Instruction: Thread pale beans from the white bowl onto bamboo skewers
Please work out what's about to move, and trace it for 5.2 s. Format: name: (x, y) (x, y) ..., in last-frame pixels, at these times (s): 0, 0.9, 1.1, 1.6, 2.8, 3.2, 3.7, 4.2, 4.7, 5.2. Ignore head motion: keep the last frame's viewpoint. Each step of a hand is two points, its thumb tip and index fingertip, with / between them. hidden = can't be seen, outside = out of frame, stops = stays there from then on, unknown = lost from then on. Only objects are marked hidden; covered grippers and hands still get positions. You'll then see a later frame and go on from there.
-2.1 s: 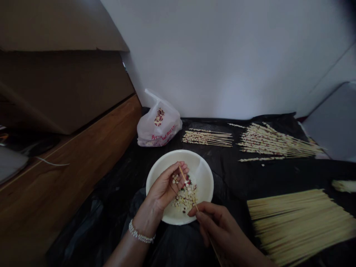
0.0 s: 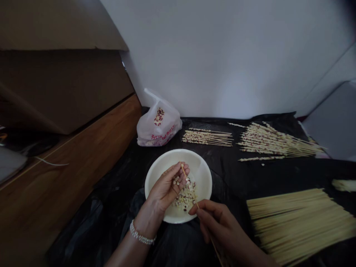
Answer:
handful of pale beans: (176, 181) (174, 178) (172, 177) (170, 171) (166, 175) (166, 175) (167, 175) (167, 174) (168, 173) (170, 174)
left hand: (181, 166)/(184, 164) (180, 175)/(180, 160) (177, 168)/(177, 158) (173, 163)/(176, 155) (172, 162)/(171, 156) (172, 161)/(171, 157) (172, 160)/(171, 158) (172, 161)/(172, 158) (170, 160)/(172, 158) (172, 161)/(175, 160)
right hand: (194, 208)/(190, 217) (197, 204)/(191, 214) (196, 205)/(191, 216) (195, 209)/(189, 218) (191, 213)/(186, 225) (191, 214)/(186, 226) (193, 214)/(187, 226) stops

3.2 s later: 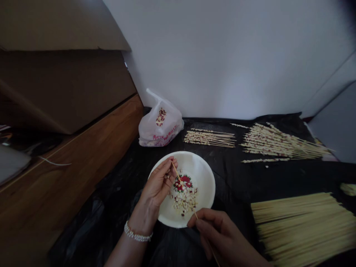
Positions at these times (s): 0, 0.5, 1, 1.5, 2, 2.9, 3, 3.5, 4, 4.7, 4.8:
bamboo skewer with beans: (194, 208) (195, 209) (194, 209) (194, 207) (193, 207) (199, 206) (200, 206) (204, 203) (201, 203) (194, 207) (194, 207)
handful of pale beans: (167, 177) (168, 176) (169, 175) (170, 174) (172, 175) (179, 182) (182, 183) (179, 179) (176, 180) (167, 176) (167, 176)
left hand: (173, 162)/(173, 158) (173, 161)/(173, 159) (174, 162)/(174, 159) (172, 161)/(174, 159) (174, 162)/(177, 161) (186, 169)/(189, 169) (188, 170)/(191, 170) (184, 171)/(185, 163) (184, 173)/(182, 160) (171, 165)/(171, 158) (172, 166)/(171, 157)
right hand: (193, 217)/(187, 229) (195, 217)/(189, 229) (193, 218)/(188, 228) (195, 217)/(188, 226) (194, 217)/(189, 226) (198, 211)/(190, 219) (198, 210)/(191, 217) (201, 205)/(192, 210) (200, 208)/(191, 216) (194, 216)/(188, 225) (193, 217)/(188, 225)

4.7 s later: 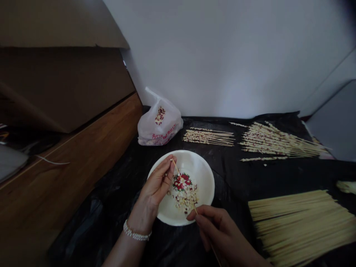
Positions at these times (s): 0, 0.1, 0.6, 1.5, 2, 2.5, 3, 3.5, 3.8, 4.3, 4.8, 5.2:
bamboo skewer with beans: (193, 205) (193, 205) (193, 206) (193, 206) (193, 205) (194, 204) (200, 203) (201, 203) (199, 203) (196, 204) stops
handful of pale beans: (166, 175) (166, 175) (167, 176) (168, 177) (169, 175) (170, 176) (178, 183) (174, 177) (172, 178) (169, 177) (170, 177) (170, 173)
left hand: (170, 164)/(170, 156) (171, 165)/(170, 156) (172, 163)/(171, 156) (173, 164)/(172, 157) (171, 159)/(173, 158) (174, 161)/(177, 160) (186, 170)/(189, 169) (176, 173)/(172, 161) (178, 172)/(174, 157) (170, 166)/(172, 160) (172, 166)/(173, 157) (169, 164)/(174, 158)
right hand: (193, 214)/(187, 222) (192, 215)/(187, 222) (192, 215)/(186, 223) (193, 215)/(187, 225) (193, 215)/(186, 224) (194, 213)/(188, 222) (198, 208)/(191, 216) (198, 206)/(190, 213) (197, 208)/(189, 215) (195, 211)/(188, 219) stops

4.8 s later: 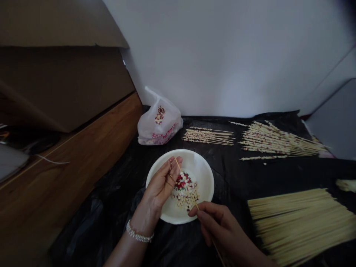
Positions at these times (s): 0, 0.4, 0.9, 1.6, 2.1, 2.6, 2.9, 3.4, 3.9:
left hand: (172, 165)/(173, 156) (169, 163)/(174, 157) (168, 162)/(173, 158) (171, 165)/(174, 155) (168, 163)/(171, 155) (173, 164)/(170, 153) (172, 162)/(172, 156) (172, 162)/(173, 157) (167, 159)/(173, 157)

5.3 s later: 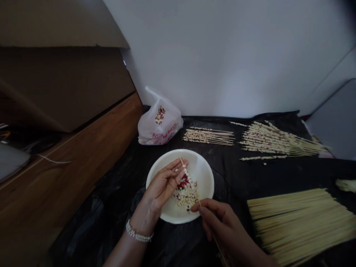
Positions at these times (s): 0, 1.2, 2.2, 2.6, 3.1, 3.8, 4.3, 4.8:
bamboo skewer with beans: (199, 201) (193, 204) (193, 204) (193, 203) (192, 204) (197, 204) (198, 203) (203, 197)
left hand: (181, 174)/(181, 156) (173, 163)/(174, 156) (174, 162)/(175, 156) (167, 158)/(175, 157) (173, 161)/(175, 157) (182, 165)/(186, 165) (173, 167)/(175, 163) (188, 173)/(192, 167)
right hand: (197, 205)/(190, 213) (192, 213)/(186, 224) (193, 212)/(187, 224) (192, 213)/(188, 223) (192, 214)/(189, 226) (196, 209)/(189, 216) (195, 207)/(190, 216) (201, 200)/(193, 206)

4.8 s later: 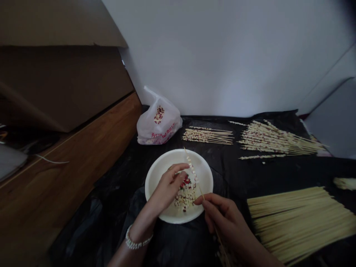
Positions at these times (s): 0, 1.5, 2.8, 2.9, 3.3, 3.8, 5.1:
bamboo skewer with beans: (202, 197) (201, 198) (193, 205) (193, 205) (193, 205) (196, 204) (191, 207)
left hand: (187, 173)/(191, 167) (173, 163)/(173, 163) (172, 163)/(172, 158) (173, 162)/(172, 158) (172, 165)/(173, 156) (176, 165)/(182, 161) (175, 178)/(172, 158)
right hand: (200, 199)/(193, 206) (198, 201)/(191, 208) (191, 214)/(186, 226) (191, 215)/(186, 226) (192, 213)/(187, 223) (193, 210)/(189, 221) (190, 216)/(185, 228)

